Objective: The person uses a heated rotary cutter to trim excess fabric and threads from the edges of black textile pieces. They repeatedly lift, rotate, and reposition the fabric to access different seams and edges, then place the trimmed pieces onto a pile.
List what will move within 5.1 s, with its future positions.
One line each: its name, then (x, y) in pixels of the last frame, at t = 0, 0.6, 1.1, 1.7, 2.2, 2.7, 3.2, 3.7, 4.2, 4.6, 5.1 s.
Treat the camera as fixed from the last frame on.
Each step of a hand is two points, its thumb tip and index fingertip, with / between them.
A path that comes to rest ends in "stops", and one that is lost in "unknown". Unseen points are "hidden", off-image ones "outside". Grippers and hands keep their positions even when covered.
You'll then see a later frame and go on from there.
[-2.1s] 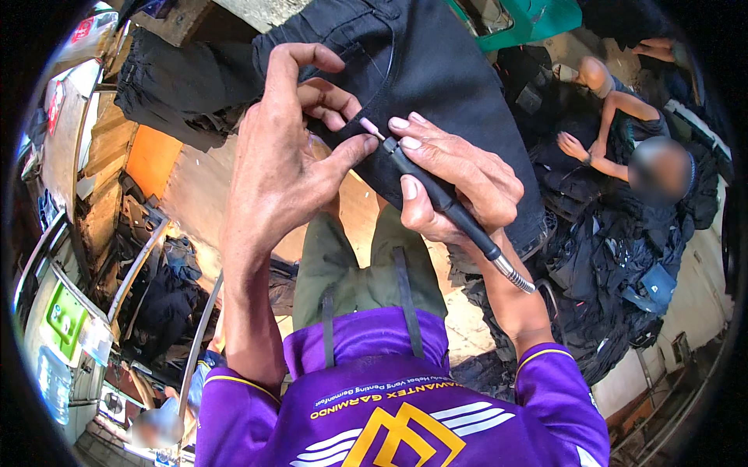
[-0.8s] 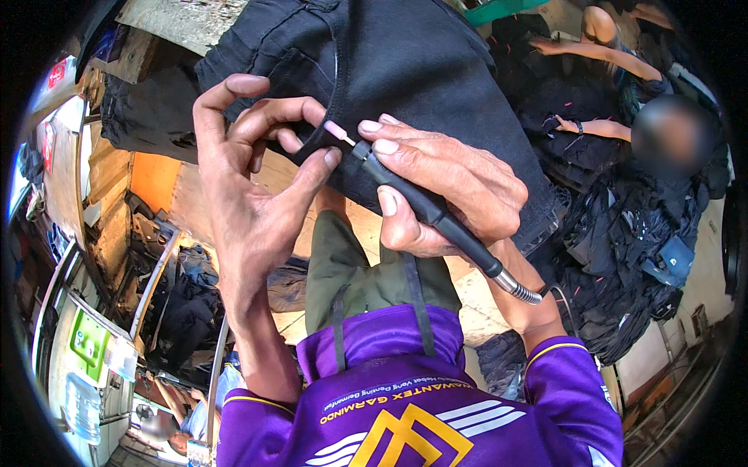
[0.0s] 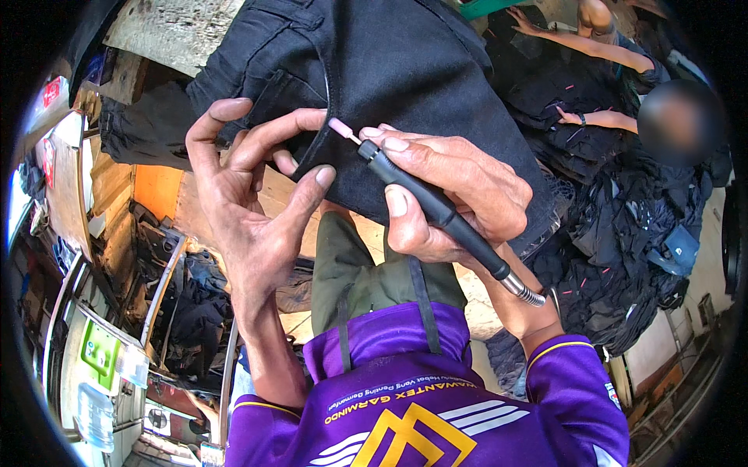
black rotary tool with pink tip: (435, 209) (439, 195) (439, 184) (438, 189) (441, 198) (435, 204) (431, 213) (446, 215) (489, 249) (469, 231) (507, 231)
black denim shorts: (380, 99) (380, 98) (375, 99) (375, 106) (377, 110) (375, 115) (375, 121) (386, 118) (441, 141) (410, 108) (305, 63)
left hand: (330, 169)/(248, 102) (331, 175)/(252, 101) (327, 180)/(316, 108) (335, 185)/(299, 101) (339, 176)/(251, 95) (335, 170)/(245, 92) (332, 172)/(242, 92) (327, 171)/(237, 101) (361, 119)/(237, 13) (304, 103)/(303, 36) (392, 180)/(306, 118)
right hand: (395, 180)/(395, 139) (404, 166)/(406, 124) (398, 156)/(407, 107) (399, 159)/(402, 115) (405, 168)/(404, 130) (396, 176)/(388, 137) (387, 183)/(378, 151) (410, 193)/(403, 157) (456, 221)/(491, 201) (421, 197)/(482, 168) (465, 195)/(475, 172)

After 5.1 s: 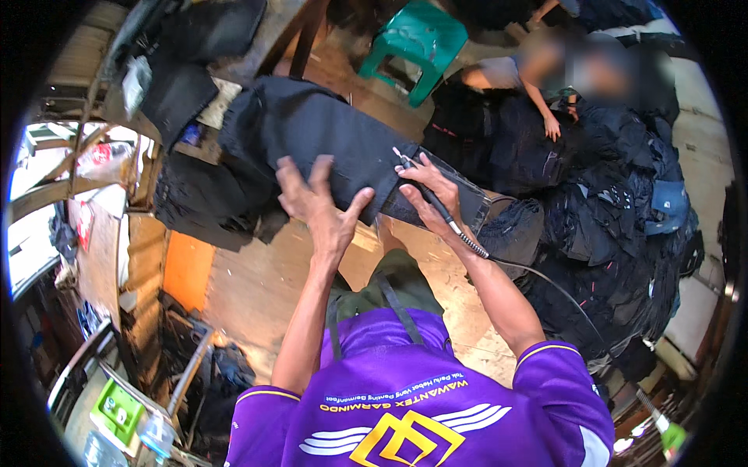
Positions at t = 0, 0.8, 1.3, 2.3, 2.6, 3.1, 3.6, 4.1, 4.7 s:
black rotary tool with pink tip: (434, 200) (433, 225) (430, 227) (436, 217) (430, 225) (431, 224) (437, 217) (437, 218) (436, 225)
black denim shorts: (316, 140) (344, 172) (346, 175) (346, 177) (345, 177) (341, 175) stops
left hand: (365, 193)/(319, 162) (377, 209)/(348, 198) (376, 210)/(348, 199) (377, 212)/(347, 200) (377, 212)/(348, 200) (371, 218)/(353, 209) (369, 219)/(353, 213) (368, 213)/(356, 202) (371, 214)/(358, 203)
right hand: (401, 187)/(401, 173) (415, 217)/(407, 206) (412, 220)/(404, 209) (419, 209)/(414, 196) (413, 218)/(405, 207) (415, 218)/(406, 206) (420, 209)/(414, 196) (423, 211)/(415, 199) (419, 220)/(409, 206)

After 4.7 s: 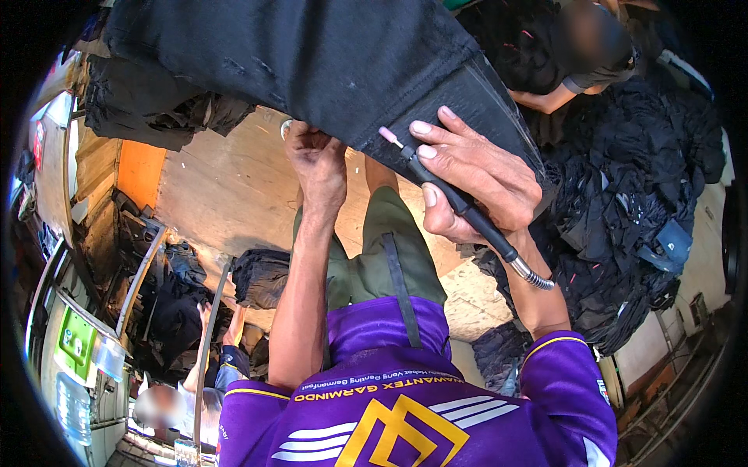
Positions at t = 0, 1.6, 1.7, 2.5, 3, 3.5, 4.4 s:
black rotary tool with pink tip: (460, 204) (477, 206) (477, 205) (499, 125) (532, 181) (470, 196) (485, 192)
black denim shorts: (304, 56) (305, 66) (305, 66) (296, 36) (296, 45) (300, 56) (304, 57)
left hand: (346, 130)/(327, 108) (337, 146)/(325, 121) (336, 146)/(325, 121) (362, 107)/(329, 86) (359, 108)/(338, 85) (348, 108)/(330, 88) (355, 112)/(334, 94)
right hand: (430, 180)/(420, 149) (449, 179)/(446, 152) (450, 178)/(447, 151) (411, 106)/(452, 61) (505, 122)/(506, 89) (439, 170)/(437, 140) (453, 156)/(458, 128)

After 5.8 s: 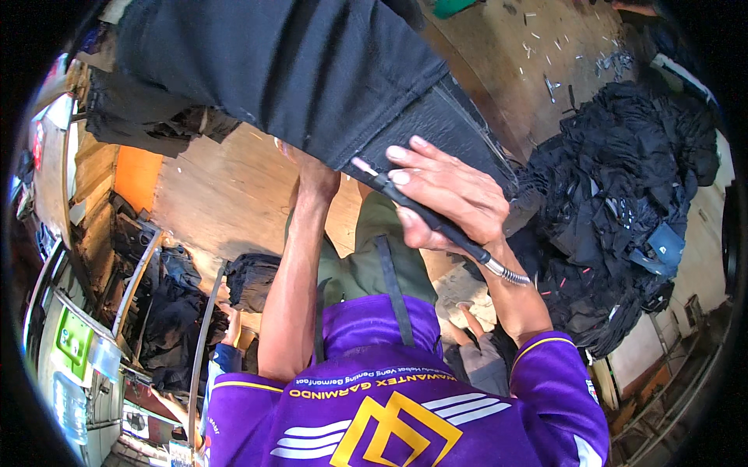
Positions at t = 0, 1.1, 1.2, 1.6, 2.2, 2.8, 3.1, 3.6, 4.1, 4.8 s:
black rotary tool with pink tip: (430, 218) (500, 162) (520, 202) (532, 306) (438, 320) (374, 340) (441, 297) (489, 207) (492, 259) (270, 197)
black denim shorts: (286, 70) (331, 54) (352, 73) (463, 205) (180, 159) (172, 79) (172, 79) hidden hidden hidden
black denim shorts: hidden (502, 232) (502, 232) (502, 232) (502, 232) (502, 232) (502, 232) (510, 212) (535, 239) (390, 93)
left hand: (338, 131)/(320, 111) (187, 25)/(232, 11) (308, 5)/(323, 11) (423, 245)/(435, 225) (113, 255)/(110, 250) (207, 175)/(203, 145) (237, 172)/(243, 149) (342, 260)/(345, 230) (521, 201)/(546, 171) outside
right hand: (411, 198)/(410, 168) (507, 133)/(519, 124) (531, 180)/(542, 175) (546, 281)/(551, 278) (440, 288)/(454, 275) (379, 317)/(388, 308) (452, 276)/(461, 280) (492, 202)/(505, 215) (495, 240)/(516, 248) (248, 159)/(299, 139)

